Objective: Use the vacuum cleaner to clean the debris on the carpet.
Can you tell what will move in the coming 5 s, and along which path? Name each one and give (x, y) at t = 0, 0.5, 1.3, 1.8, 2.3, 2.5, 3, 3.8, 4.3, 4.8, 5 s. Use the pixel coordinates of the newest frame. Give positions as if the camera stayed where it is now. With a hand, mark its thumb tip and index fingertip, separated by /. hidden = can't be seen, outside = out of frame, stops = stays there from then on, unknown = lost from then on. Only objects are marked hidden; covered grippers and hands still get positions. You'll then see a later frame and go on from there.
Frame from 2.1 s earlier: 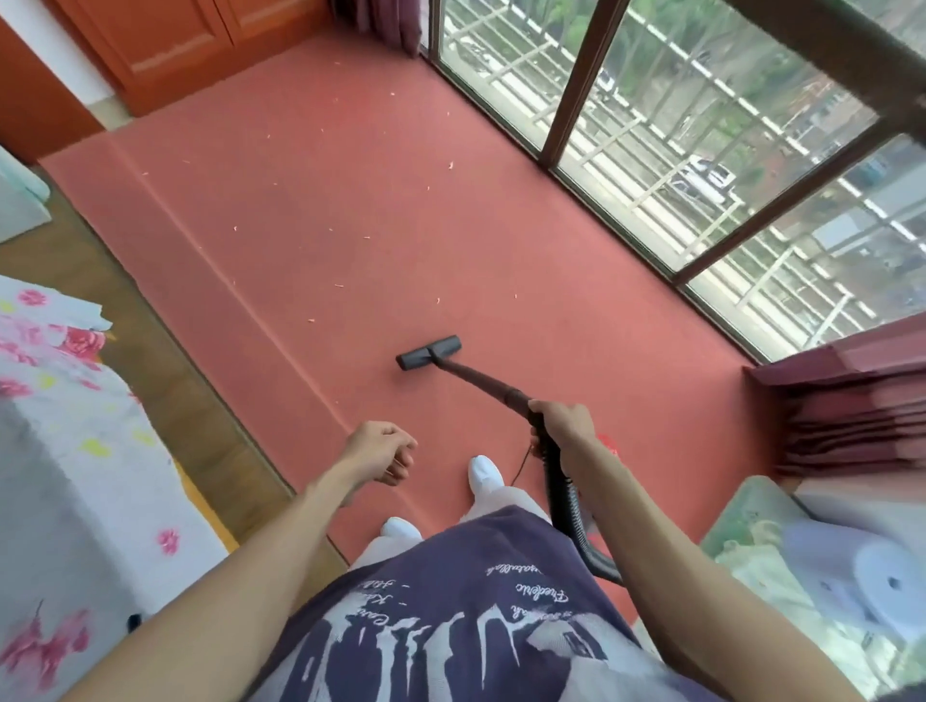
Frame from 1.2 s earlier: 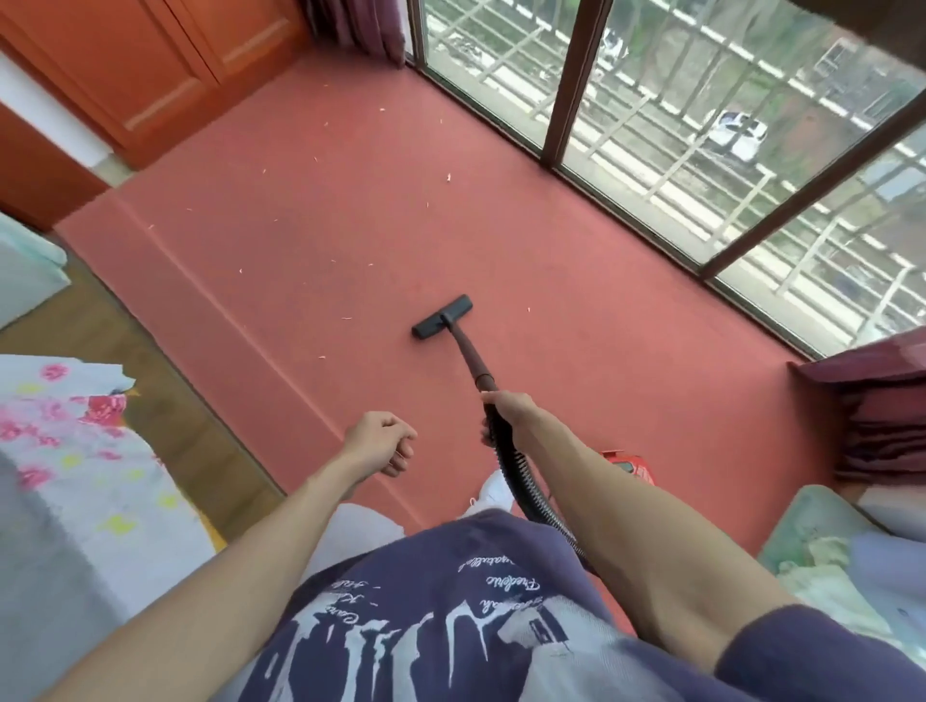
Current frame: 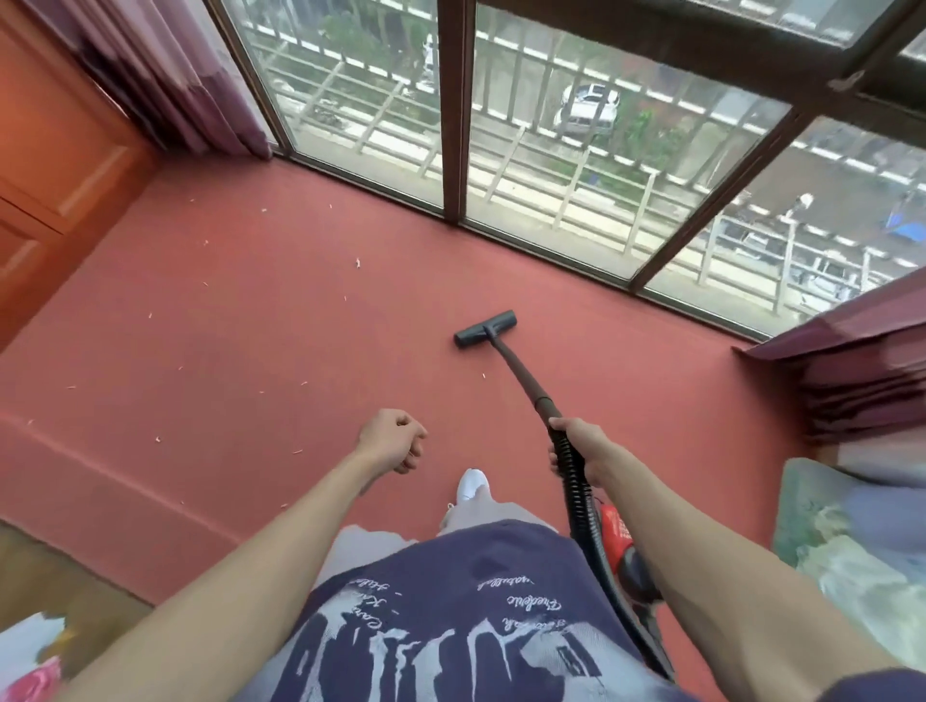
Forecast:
red vacuum cleaner with black wand and hose: (544, 405) (564, 427) (612, 508) (606, 434) (642, 391) (660, 390) (691, 388) (583, 458) (479, 544) (401, 632) (370, 620)
left hand: (414, 431)/(425, 439) (419, 400)/(430, 408) (451, 499)/(463, 507) (466, 522)/(477, 528) (579, 469)/(594, 475) (549, 462)/(564, 465) (571, 438)/(586, 442) (518, 537)/(531, 537) (434, 653)/(448, 647) outside outside
right hand: (549, 427)/(552, 441) (583, 454)/(589, 469) (635, 540)/(642, 559) (637, 457)/(634, 462) (678, 402)/(676, 406) (698, 396)/(698, 400) (730, 393)/(739, 399) (610, 485)/(620, 479) (510, 571)/(524, 557) (430, 646)/(449, 631) (405, 631)/(425, 617)

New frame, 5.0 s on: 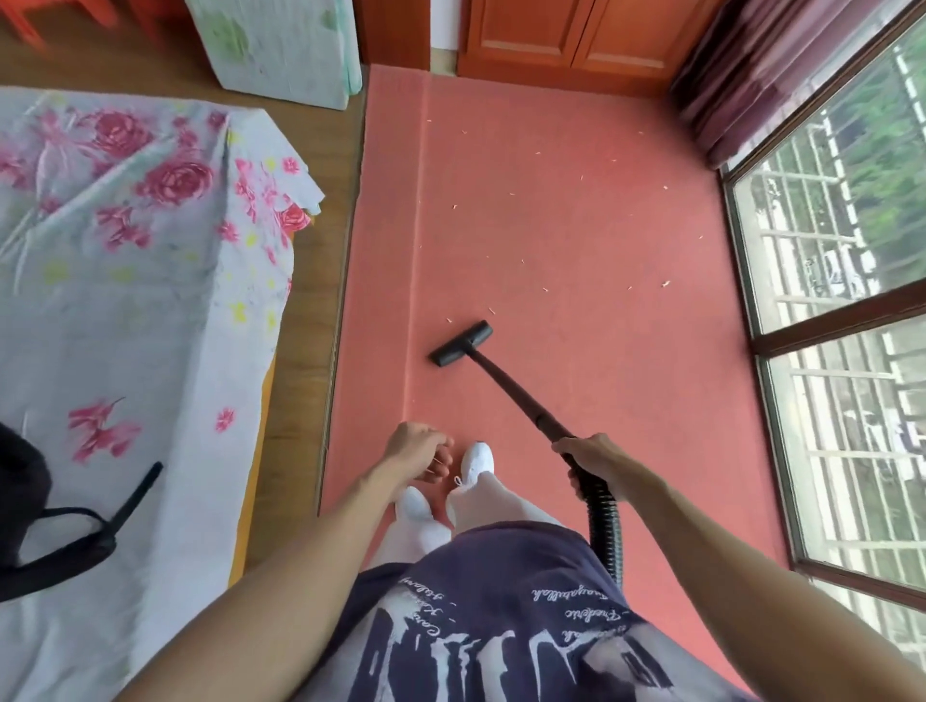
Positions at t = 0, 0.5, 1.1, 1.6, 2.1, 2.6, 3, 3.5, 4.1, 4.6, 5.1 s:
red vacuum cleaner with black wand and hose: (546, 421) (544, 362) (591, 392) (581, 387) (553, 371) (564, 436) (544, 417) (483, 548) (548, 560) (604, 423) (636, 347)
left hand: (442, 445)/(451, 447) (459, 402)/(469, 406) (521, 369)/(528, 378) (492, 396)/(500, 405) (418, 400)/(424, 410) (426, 411)/(434, 421) (428, 415)/(437, 424) (357, 514)/(359, 520) (430, 484)/(436, 490) (494, 366)/(499, 375) (525, 320)/(530, 331)
right hand: (555, 453)/(568, 465) (545, 384)/(560, 391) (598, 423)/(606, 439) (590, 412)/(594, 431) (559, 395)/(563, 410) (570, 477)/(569, 493) (533, 443)/(539, 462) (485, 596)/(490, 625) (545, 599)/(541, 622) (590, 453)/(593, 466) (618, 364)/(626, 374)

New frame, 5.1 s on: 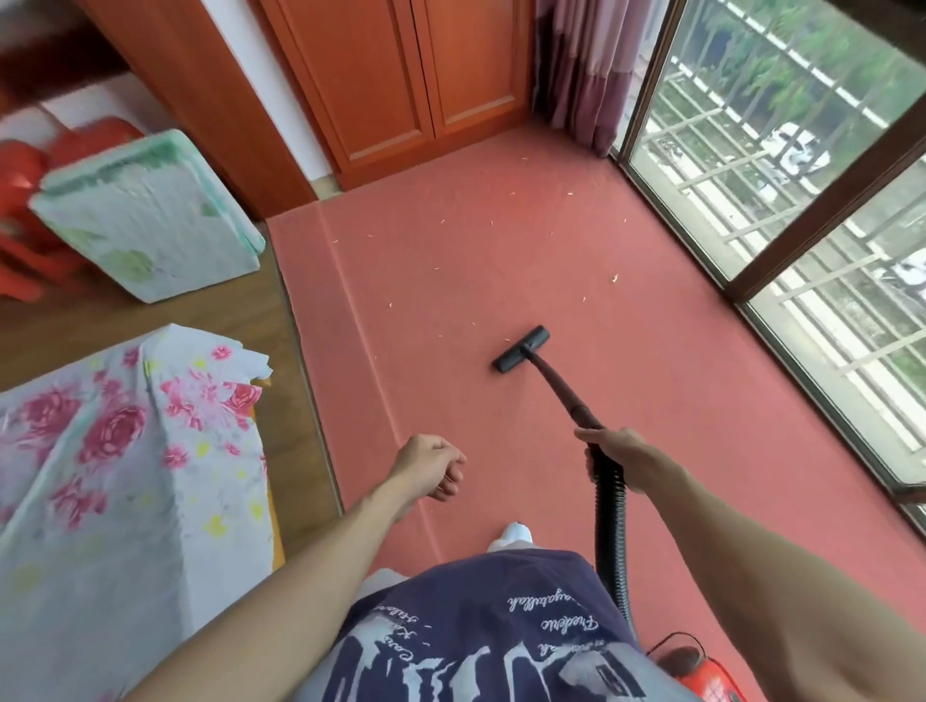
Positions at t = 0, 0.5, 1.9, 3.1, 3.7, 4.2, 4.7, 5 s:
red vacuum cleaner with black wand and hose: (582, 415) (600, 470) (500, 410) (455, 333) (570, 282) (604, 264) (558, 232) (569, 198)
left hand: (451, 458)/(462, 465) (471, 432)/(481, 437) (349, 344)/(355, 350) (404, 322)/(407, 332) (493, 256)/(499, 267) (516, 229)/(521, 239) (513, 179)/(516, 184) (476, 161)/(479, 168)
right hand: (572, 441)/(586, 448) (609, 502)/(617, 517) (505, 434)/(500, 446) (453, 341)/(445, 348) (549, 283)/(543, 298) (583, 276)/(582, 282) (542, 246)/(542, 253) (554, 208)/(554, 214)

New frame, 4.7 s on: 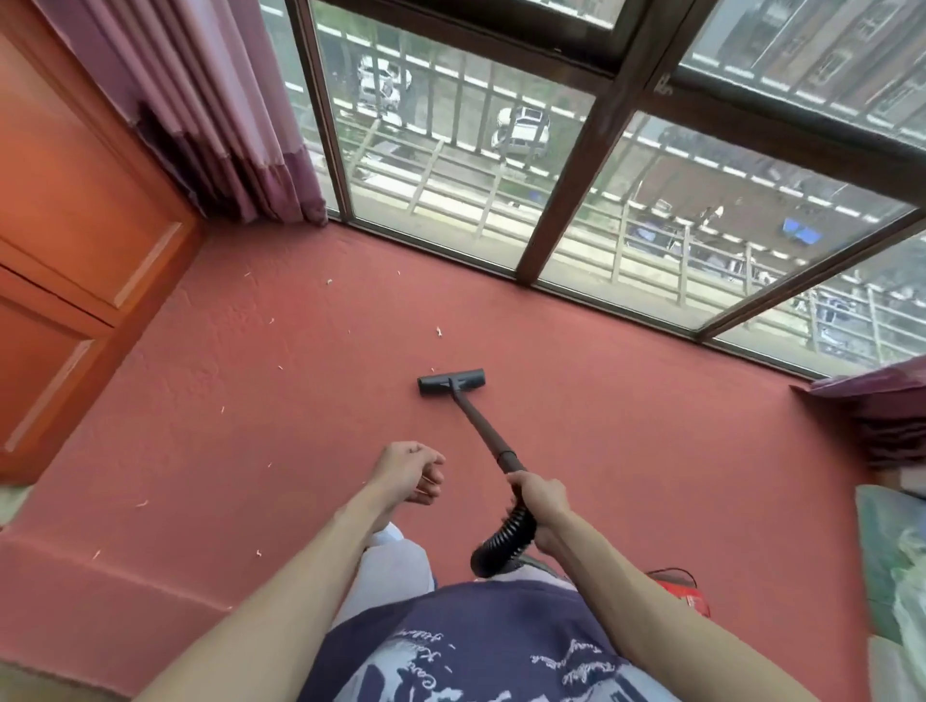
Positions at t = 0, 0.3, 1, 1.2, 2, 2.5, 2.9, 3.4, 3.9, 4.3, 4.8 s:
red vacuum cleaner with black wand and hose: (503, 454) (475, 406) (494, 386) (498, 336) (517, 278) (521, 302) (514, 263) (489, 280) (470, 295) (471, 293) (457, 266)
left hand: (432, 460)/(442, 465) (358, 467)/(370, 472) (406, 399)/(417, 402) (410, 378)/(418, 384) (448, 307)/(459, 314) (433, 307)/(444, 313) (417, 294)/(429, 300) (404, 300)/(414, 307) (351, 293)/(361, 300) (363, 301)/(372, 307) (355, 308)/(365, 316)
right hand: (507, 486)/(512, 490) (470, 428)/(478, 435) (502, 407)/(502, 415) (497, 357)/(502, 365) (503, 292)/(503, 302) (502, 324)/(505, 333) (494, 274)/(491, 282) (477, 299)/(478, 306) (463, 318)/(466, 325) (471, 317)/(474, 325) (453, 282)/(457, 292)

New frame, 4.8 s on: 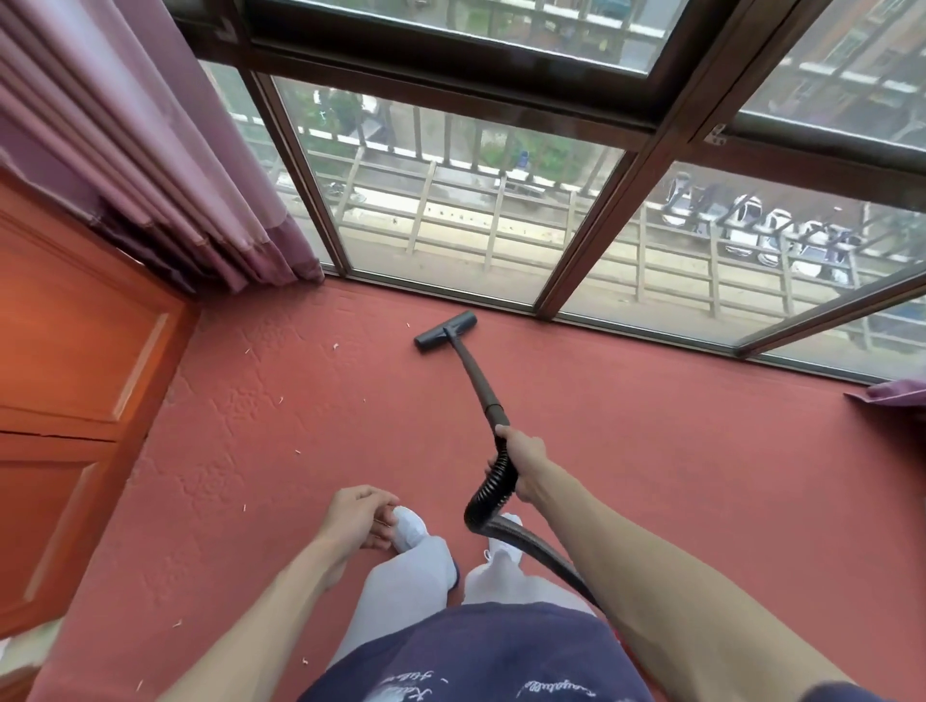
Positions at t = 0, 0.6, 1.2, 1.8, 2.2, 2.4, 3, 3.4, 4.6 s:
red vacuum cleaner with black wand and hose: (493, 411) (578, 432) (602, 537) (600, 606) outside outside outside outside outside
left hand: (383, 504)/(396, 509) (468, 498)/(479, 504) (543, 544)/(553, 548) (563, 679)/(572, 681) outside outside outside outside outside
right hand: (492, 434)/(497, 443) (575, 450)/(571, 462) (579, 585)/(579, 590) (578, 642)/(582, 662) outside outside outside outside outside

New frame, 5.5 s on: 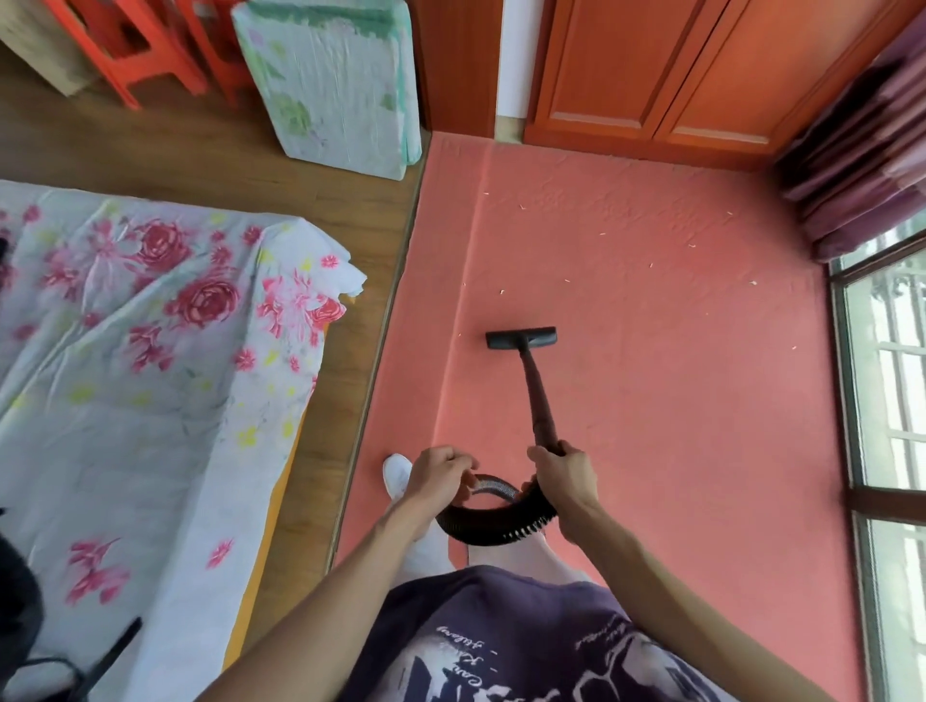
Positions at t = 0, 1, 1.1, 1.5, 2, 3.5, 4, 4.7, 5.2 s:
red vacuum cleaner with black wand and hose: (543, 426) (528, 402) (527, 390) (531, 422) (517, 412) (584, 421) (573, 326) (634, 285) (626, 263)
left hand: (465, 468)/(476, 474) (429, 461)/(438, 470) (425, 459)/(435, 467) (433, 441)/(444, 452) (415, 444)/(427, 452) (490, 406)/(501, 412) (449, 327)/(459, 334) (496, 305)/(508, 307) (544, 299)/(555, 306)
right hand: (530, 455)/(532, 451) (525, 437)/(522, 434) (522, 419)/(520, 421) (534, 461)/(530, 465) (520, 446)/(515, 448) (590, 451)/(584, 460) (582, 358)/(578, 359) (660, 310)/(651, 300) (655, 285)/(640, 278)

